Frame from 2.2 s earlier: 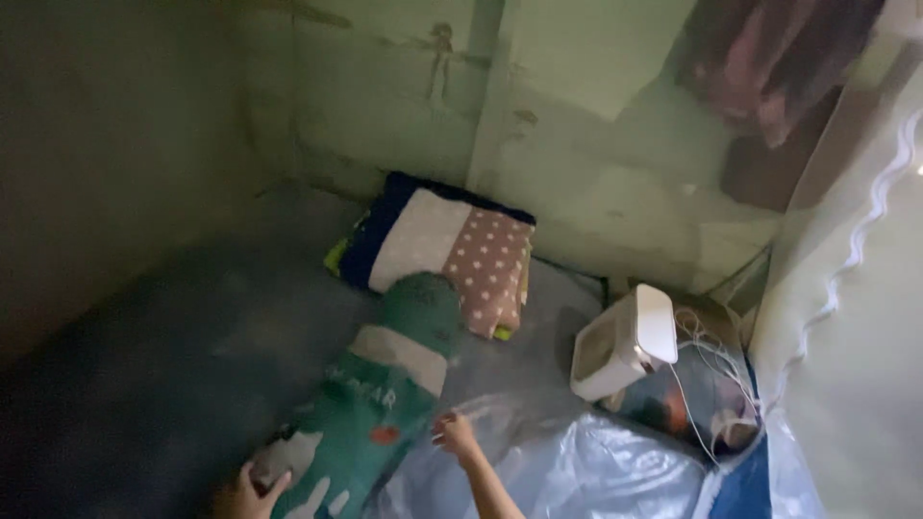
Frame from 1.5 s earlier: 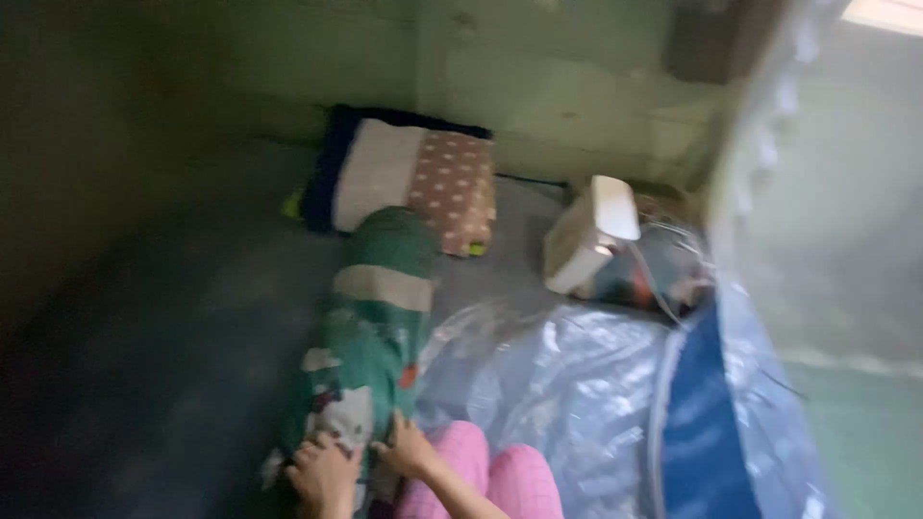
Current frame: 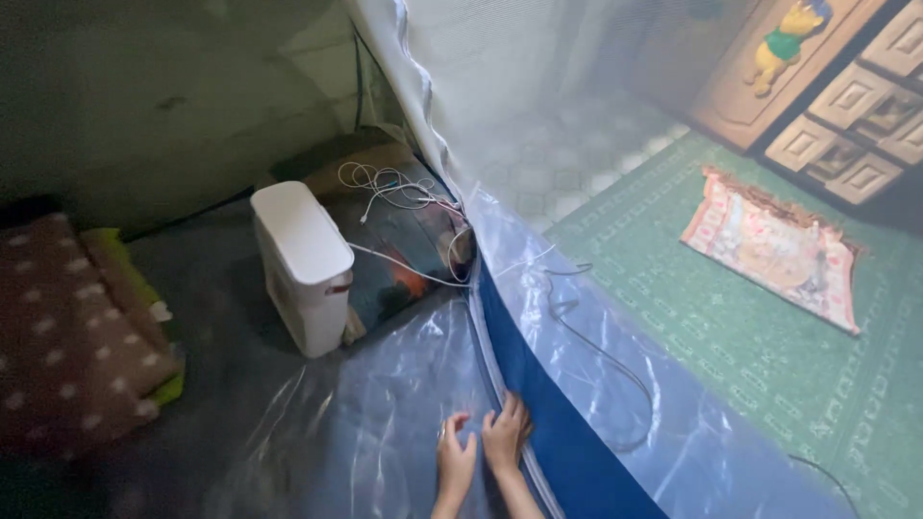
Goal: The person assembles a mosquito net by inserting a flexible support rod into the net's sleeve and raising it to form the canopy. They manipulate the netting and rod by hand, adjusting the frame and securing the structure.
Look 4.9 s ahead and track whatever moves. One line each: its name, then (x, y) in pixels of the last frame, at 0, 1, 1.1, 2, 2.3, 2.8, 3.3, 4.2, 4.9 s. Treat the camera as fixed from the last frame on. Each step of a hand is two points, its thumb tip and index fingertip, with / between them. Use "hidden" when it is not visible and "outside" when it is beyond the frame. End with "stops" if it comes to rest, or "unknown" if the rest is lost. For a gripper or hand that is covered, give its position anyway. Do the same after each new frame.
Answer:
white mosquito net with blue hem: (649, 274) (561, 172) (560, 171) (567, 169) (617, 199) (745, 349) outside outside outside
left hand: (469, 435)/(463, 417) (455, 357)/(458, 354) (454, 356)/(457, 354) (460, 362)/(464, 351) (463, 385)/(477, 365) (482, 467)/(500, 433) (524, 513)/(521, 479) outside outside
right hand: (494, 412)/(508, 392) (477, 279)/(482, 278) (477, 278)/(482, 277) (480, 344)/(483, 347) (485, 370)/(489, 373) (507, 436)/(510, 440) (538, 506)/(541, 508) outside outside

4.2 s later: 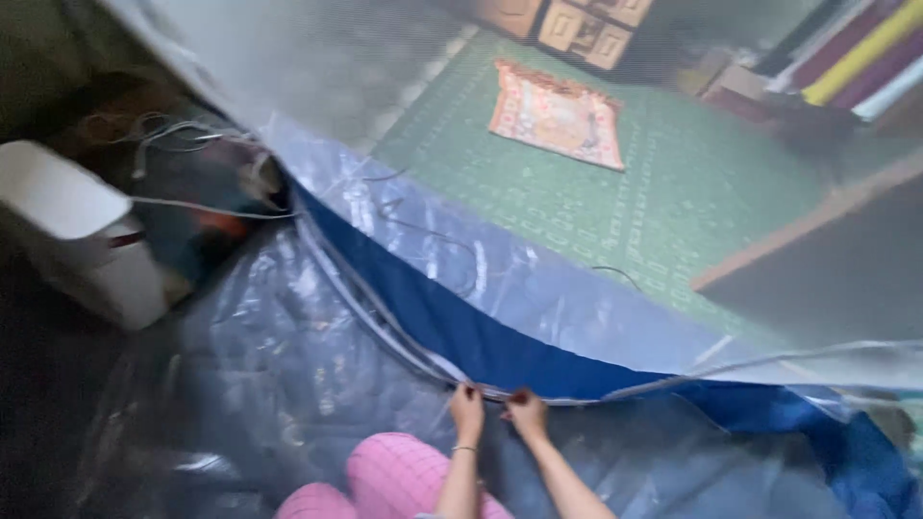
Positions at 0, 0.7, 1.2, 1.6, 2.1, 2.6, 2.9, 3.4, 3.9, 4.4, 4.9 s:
white mosquito net with blue hem: (519, 187) (567, 208) (557, 210) (565, 219) (582, 220) (594, 220) (605, 207) (626, 191) (659, 192) (715, 182) (763, 179)
left hand: (476, 380)/(474, 378) (525, 391)/(505, 383) (538, 400)/(500, 385) (543, 396)/(522, 398) (544, 388)/(545, 394) (657, 405)/(646, 405) (677, 399)/(668, 398) (704, 385)/(696, 376) (774, 391)/(747, 366) (844, 412)/(814, 373) outside
right hand: (505, 392)/(506, 393) (515, 389)/(512, 391) (542, 396)/(540, 388) (561, 405)/(561, 400) (618, 405)/(620, 400) (661, 407)/(661, 403) (690, 401)/(691, 394) (723, 386)/(739, 374) (796, 378)/(813, 374) (907, 356)/outside outside

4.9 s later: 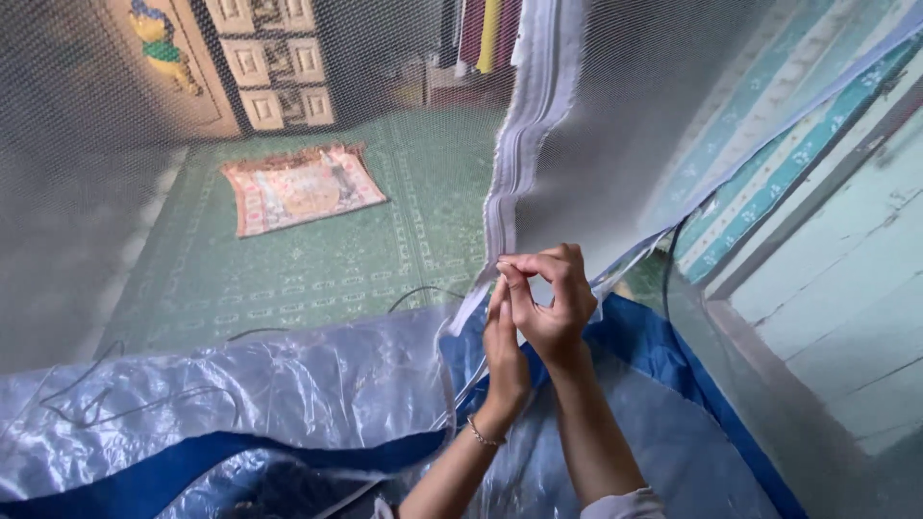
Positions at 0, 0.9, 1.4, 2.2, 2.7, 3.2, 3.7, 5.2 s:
white mosquito net with blue hem: (260, 252) (188, 152) (137, 141) (42, 195) outside outside outside outside
left hand: (503, 303)/(508, 269) (486, 227)/(521, 180) (375, 255)/(418, 239) (323, 295)/(366, 332) outside outside outside (14, 433)/outside
right hand: (504, 261)/(523, 261) (511, 186)/(542, 199) (469, 101)/(503, 127) (376, 83)/(388, 82) (48, 405)/(13, 419) outside outside (35, 430)/(41, 425)

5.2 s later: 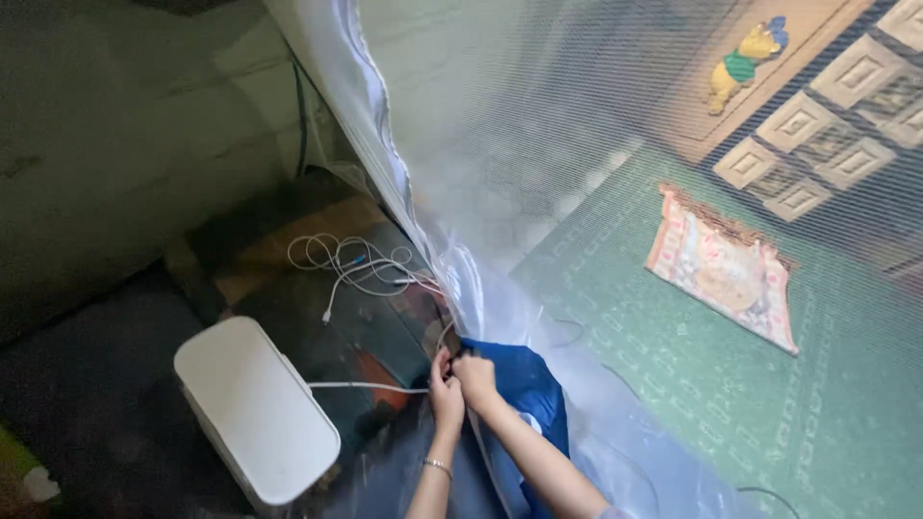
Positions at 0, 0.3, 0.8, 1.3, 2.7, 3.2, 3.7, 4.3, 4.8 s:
white mosquito net with blue hem: (663, 252) (652, 246) (649, 246) (631, 234) (631, 199) (646, 185) (664, 198) (644, 179) (618, 166)
left hand: (453, 376)/(444, 346) (453, 378)/(445, 345) (444, 374)/(432, 347) (449, 365)/(444, 341) (460, 315)/(460, 301) (469, 303)/(468, 295) (440, 247)/(435, 249) (405, 195)/(411, 197) (457, 223)/(450, 211)
right hand: (453, 372)/(457, 370) (459, 374)/(461, 374) (474, 373)/(470, 372) (473, 356)/(468, 352) (460, 277)/(458, 271) (429, 239)/(429, 239) (422, 215)/(423, 213) (385, 159)/(387, 154) (368, 111)/(369, 102)

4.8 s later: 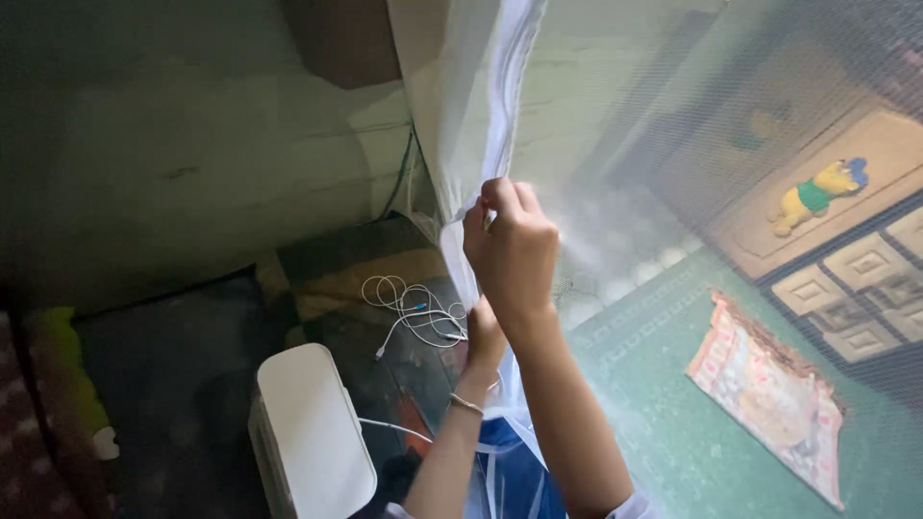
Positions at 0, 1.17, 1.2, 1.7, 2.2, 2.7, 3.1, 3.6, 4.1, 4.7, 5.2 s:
white mosquito net with blue hem: (707, 303) outside outside outside outside outside outside outside outside outside outside
left hand: (521, 299)/(516, 285) (496, 317)/(501, 342) (496, 319)/(502, 344) (535, 458)/(512, 429) outside outside outside outside outside outside outside

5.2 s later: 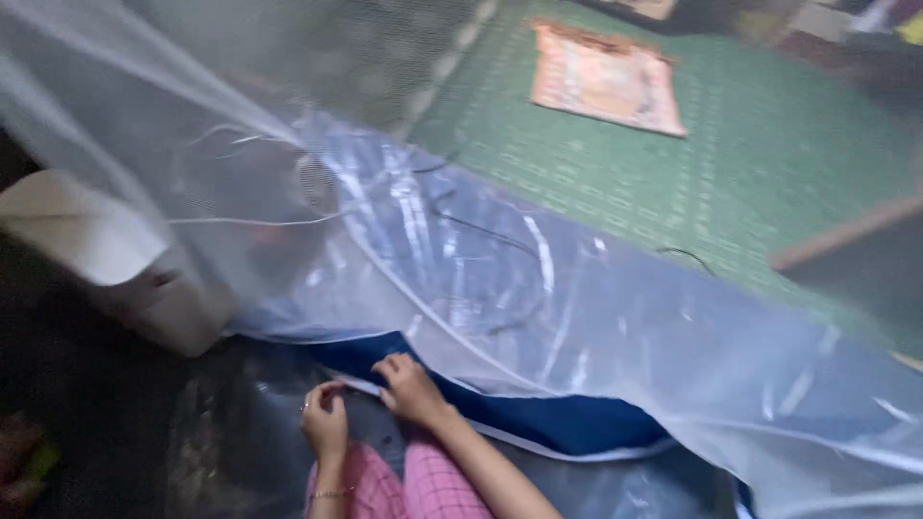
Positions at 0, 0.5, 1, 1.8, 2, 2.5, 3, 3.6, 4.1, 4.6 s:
white mosquito net with blue hem: (490, 216) (473, 194) (461, 201) (508, 219) (524, 218) (591, 232) (564, 237) (535, 237) (538, 252) (527, 244)
left hand: (340, 393)/(339, 379) (338, 338)/(353, 334) (305, 344)/(306, 341) (403, 396)/(391, 338) (384, 371)/(382, 356) (472, 406)/(490, 357) (462, 406)/(481, 379) (419, 396)/(418, 392) (411, 402)/(408, 396) (403, 406)/(412, 396)
right hand: (383, 392)/(376, 371) (421, 379)/(422, 375) (473, 377)/(466, 372) (497, 398)/(505, 374) (560, 409)/(560, 395) (607, 410)/(620, 394) (573, 430)/(578, 413) (561, 430)/(562, 424) (560, 421)/(561, 414) (565, 416)/(563, 408)

